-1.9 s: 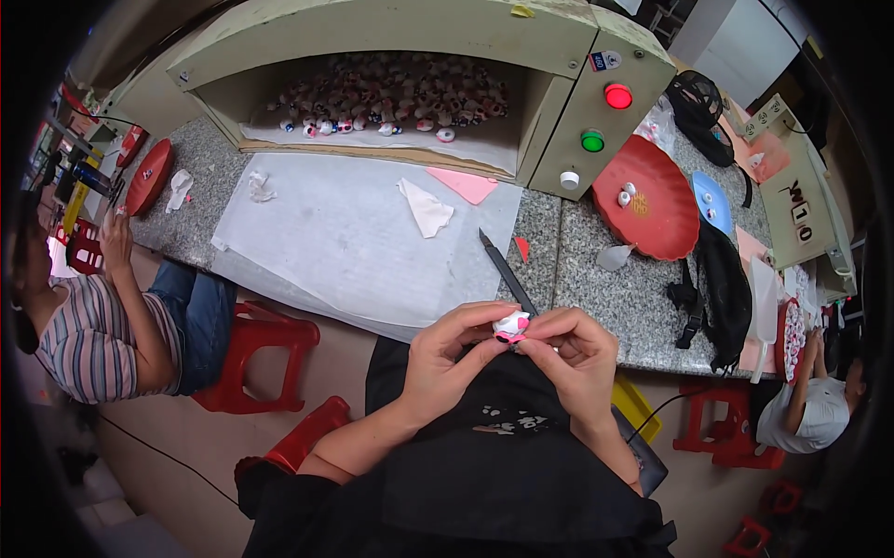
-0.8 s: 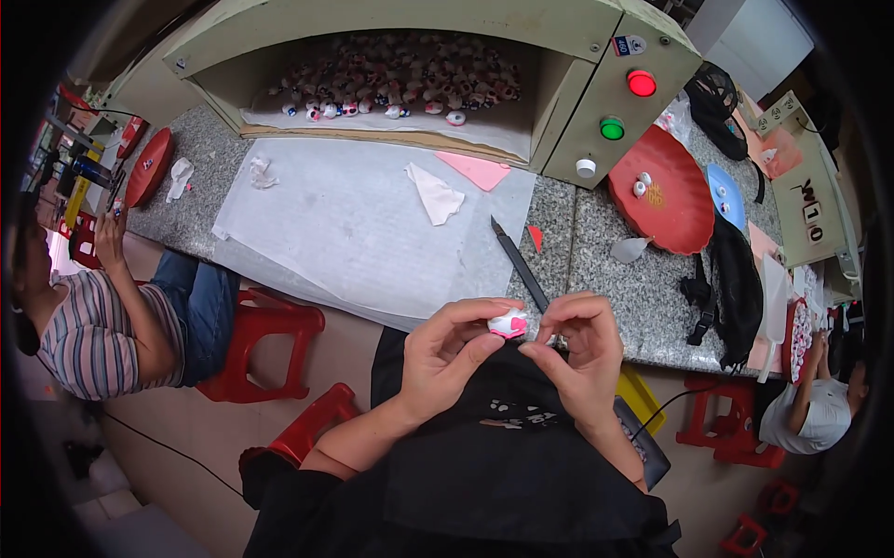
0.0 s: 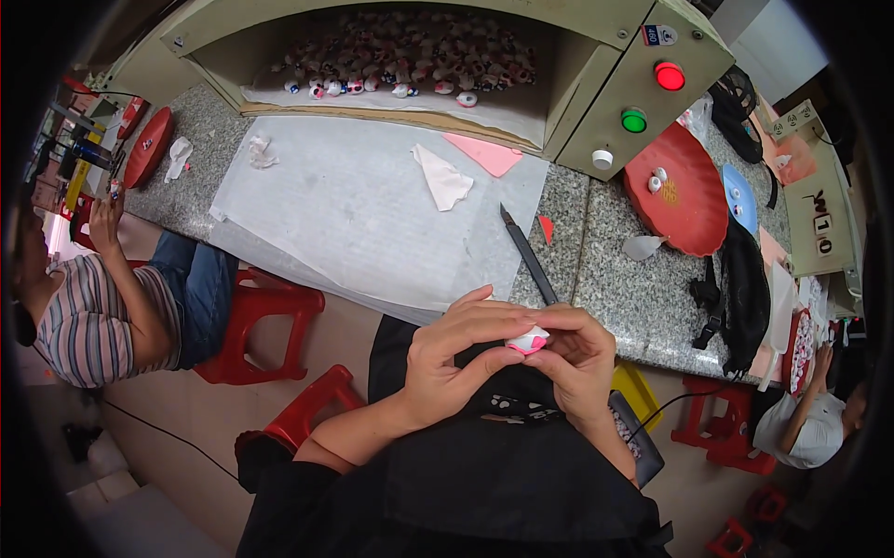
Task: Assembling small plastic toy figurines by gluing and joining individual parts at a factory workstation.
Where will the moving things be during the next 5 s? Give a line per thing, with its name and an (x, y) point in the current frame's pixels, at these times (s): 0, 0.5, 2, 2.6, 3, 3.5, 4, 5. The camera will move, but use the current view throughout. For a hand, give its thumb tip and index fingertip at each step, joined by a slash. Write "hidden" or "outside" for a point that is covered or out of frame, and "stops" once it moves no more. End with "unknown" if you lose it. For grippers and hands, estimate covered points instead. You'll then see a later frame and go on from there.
white and pink toy figurine: (528, 340) (526, 346) (526, 267) (521, 270) (521, 264) (523, 262) (526, 257) (539, 263)
left hand: (513, 355)/(520, 327) (514, 360)/(520, 337) (520, 276)/(522, 262) (513, 280)/(518, 259) (514, 277)/(518, 252) (519, 274)/(519, 252) (515, 269)/(519, 247) (527, 273)/(534, 252)
right hand: (525, 357)/(532, 318) (525, 361)/(534, 334) (532, 279)/(531, 264) (524, 282)/(526, 261) (524, 280)/(526, 250) (527, 276)/(529, 251) (530, 271)/(531, 249) (542, 276)/(549, 257)

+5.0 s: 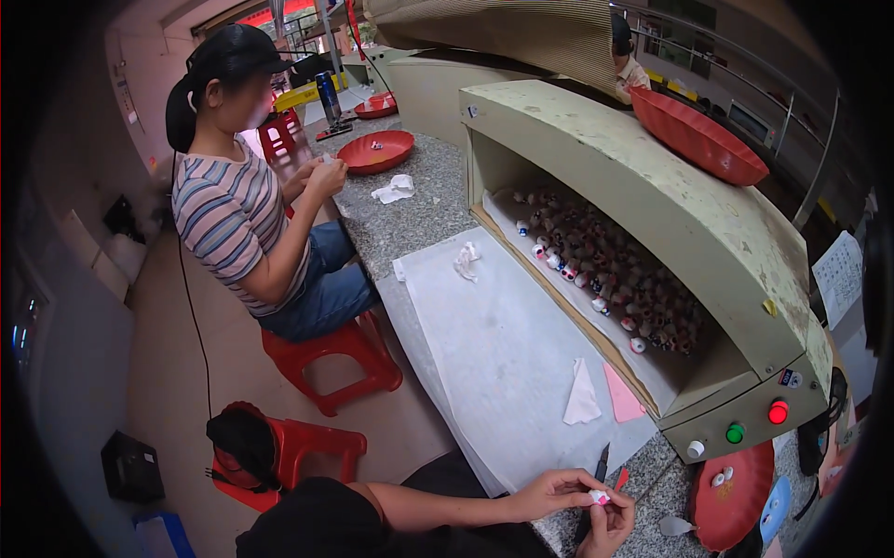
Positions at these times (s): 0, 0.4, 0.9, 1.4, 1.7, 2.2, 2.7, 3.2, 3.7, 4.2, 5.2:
white and pink toy figurine: (599, 498) (599, 501) (600, 504) (595, 504) (582, 499) (583, 505) (601, 504) (598, 505) (589, 505) (588, 500) (710, 511)
left hand: (587, 501)/(603, 489) (586, 503)/(598, 497) (587, 503)/(597, 498) (582, 503)/(596, 493) (581, 497)/(595, 488) (578, 499)/(592, 493) (585, 505)/(601, 496) (584, 504)/(596, 496) (581, 505)/(594, 494) (583, 504)/(597, 494) (639, 253)/(643, 237)
right hand: (593, 508)/(608, 498) (590, 514)/(606, 505) (592, 512)/(606, 506) (584, 510)/(605, 497) (581, 505)/(598, 496) (581, 509)/(599, 500) (589, 510)/(610, 501) (588, 510)/(608, 502) (584, 509)/(605, 499) (586, 509)/(604, 500) (734, 537)/(739, 529)

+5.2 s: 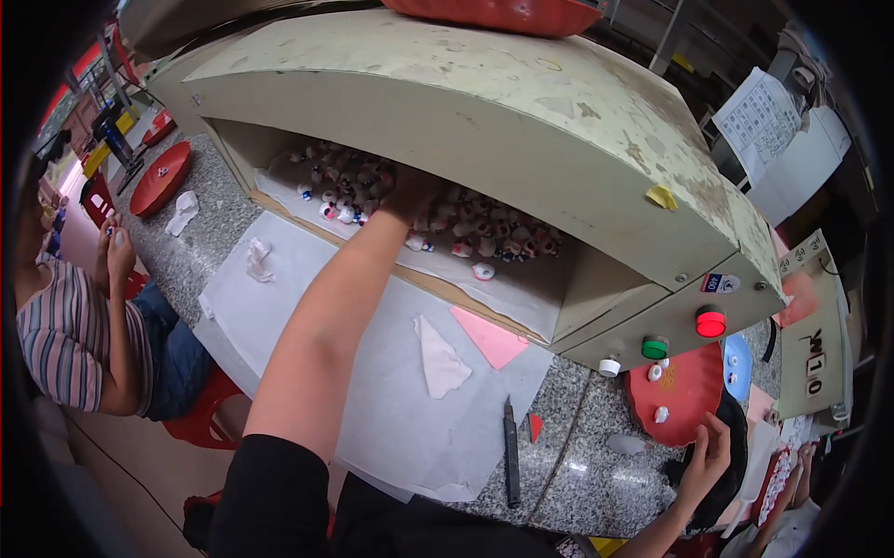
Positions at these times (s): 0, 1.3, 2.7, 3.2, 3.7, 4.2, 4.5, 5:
left hand: (452, 160)/(453, 140) (499, 480)/(512, 455) (498, 489)/(501, 470) (495, 481)/(502, 459) (497, 485)/(508, 457) (497, 489)/(515, 460) (500, 486)/(514, 456) (500, 490)/(522, 472)
right hand: (705, 429)/(707, 419) (513, 477)/(526, 471) (509, 491)/(526, 492) (509, 487)/(520, 496) (515, 488)/(530, 487) (522, 488)/(532, 488) (525, 483)/(533, 471) (517, 490)/(528, 480)

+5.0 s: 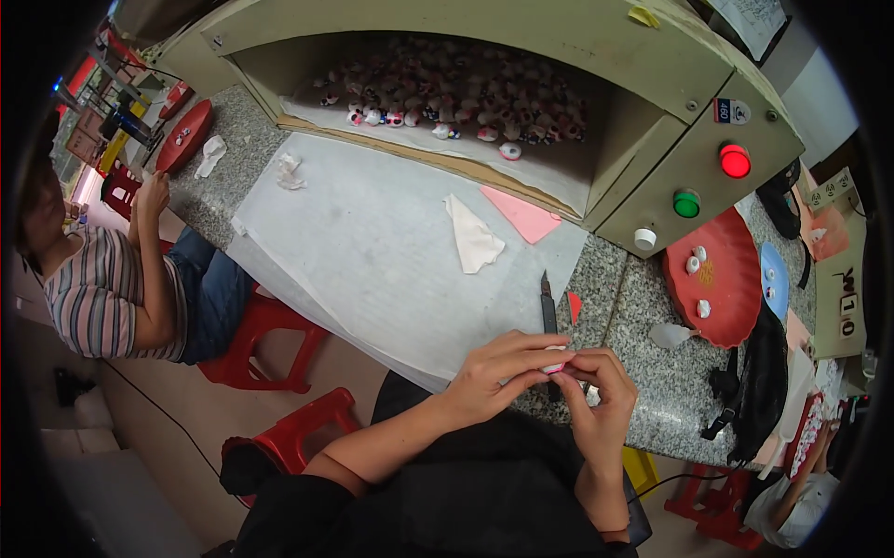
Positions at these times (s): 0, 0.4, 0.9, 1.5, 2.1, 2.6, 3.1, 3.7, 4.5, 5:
white and pink toy figurine: (555, 360) (553, 368) (535, 387) (543, 375) (539, 384) (538, 369) (546, 367) (536, 376) (530, 380) (511, 350)
left hand: (542, 375)/(565, 348) (540, 384)/(566, 357) (524, 394)/(548, 374) (530, 387)/(556, 366) (531, 397)/(551, 370) (533, 388)/(542, 355) (538, 384)/(545, 347) (533, 369)/(549, 350) (531, 388)/(546, 350) (507, 345)/(530, 320)
right hand: (560, 373)/(572, 360) (558, 377)/(574, 373) (544, 395)/(558, 390) (551, 389)/(560, 377) (545, 395)/(557, 394) (547, 386)/(560, 382) (548, 385)/(562, 385) (556, 378)/(559, 368) (545, 388)/(549, 373) (564, 330)/(575, 301)

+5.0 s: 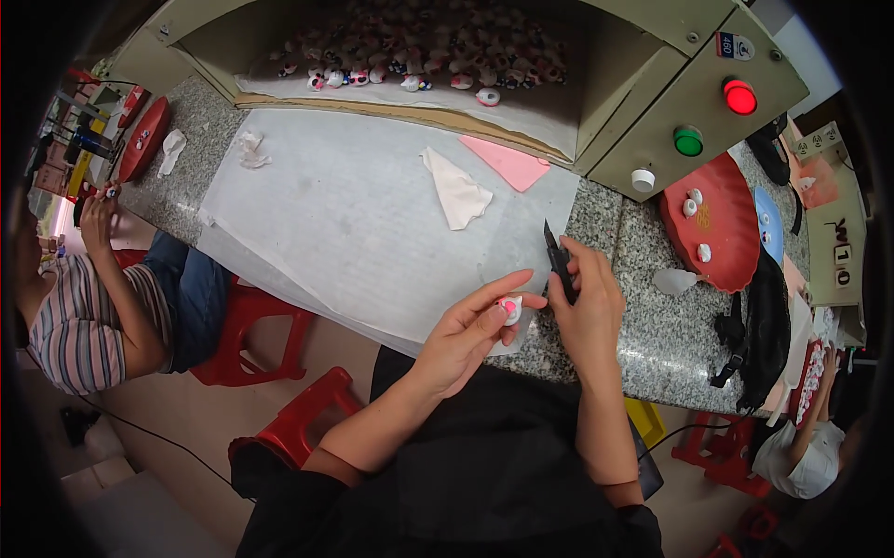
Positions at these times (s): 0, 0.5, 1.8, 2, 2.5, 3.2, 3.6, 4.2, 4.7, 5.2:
white and pink toy figurine: (508, 310) (518, 319) (529, 318) (522, 311) (524, 327) (520, 338) (517, 342) (509, 339) (517, 327) (513, 331)
black craft knife: (559, 261) (574, 327) (592, 341) (562, 346) hidden hidden hidden hidden hidden hidden
left hand: (504, 305)/(524, 274) (520, 319)/(540, 302) (511, 310)/(531, 285) (509, 308)/(520, 274) (516, 315)/(526, 317) (518, 330)/(515, 326) (510, 328)/(507, 329) (506, 341)/(498, 336) (510, 334)/(498, 332) (515, 334)/(504, 332)
right hand: (562, 282)/(571, 249) (538, 333)/(538, 314) (573, 351)/(576, 319) (566, 359)/(567, 323) (558, 366)/(543, 335) (554, 383)/(543, 357) (555, 395)/(540, 363) (547, 395)/(532, 367) (548, 386)/(537, 351) (549, 387)/(541, 344)

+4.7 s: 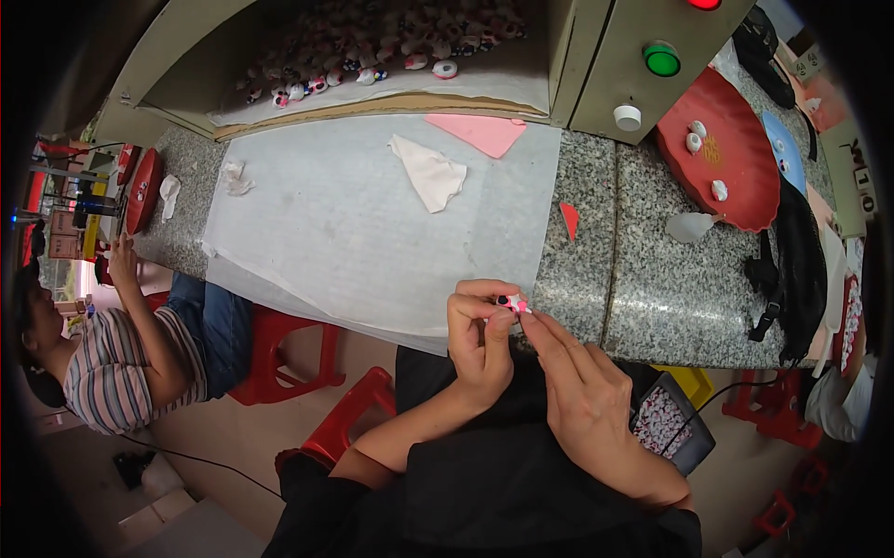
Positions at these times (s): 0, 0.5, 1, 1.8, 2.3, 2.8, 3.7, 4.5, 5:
white and pink toy figurine: (513, 306) (510, 310) (510, 310) (527, 319) (549, 334) (544, 313) (531, 308) stops
left hand: (505, 314)/(494, 313) (512, 313)/(501, 312) (510, 309)/(501, 310) (533, 328)/(525, 286) (538, 328)/(558, 309) (523, 312)/(540, 290) (511, 300)/(528, 286) (511, 301)/(526, 288) (518, 301)/(534, 288)
right hand: (558, 365)/(539, 328) (561, 366)/(541, 320) (602, 343)/(596, 290) (548, 332)/(562, 310) (561, 341)/(574, 320) (566, 327)/(576, 306) (564, 346)/(553, 319) (564, 347)/(551, 322) (580, 345)/(558, 321)

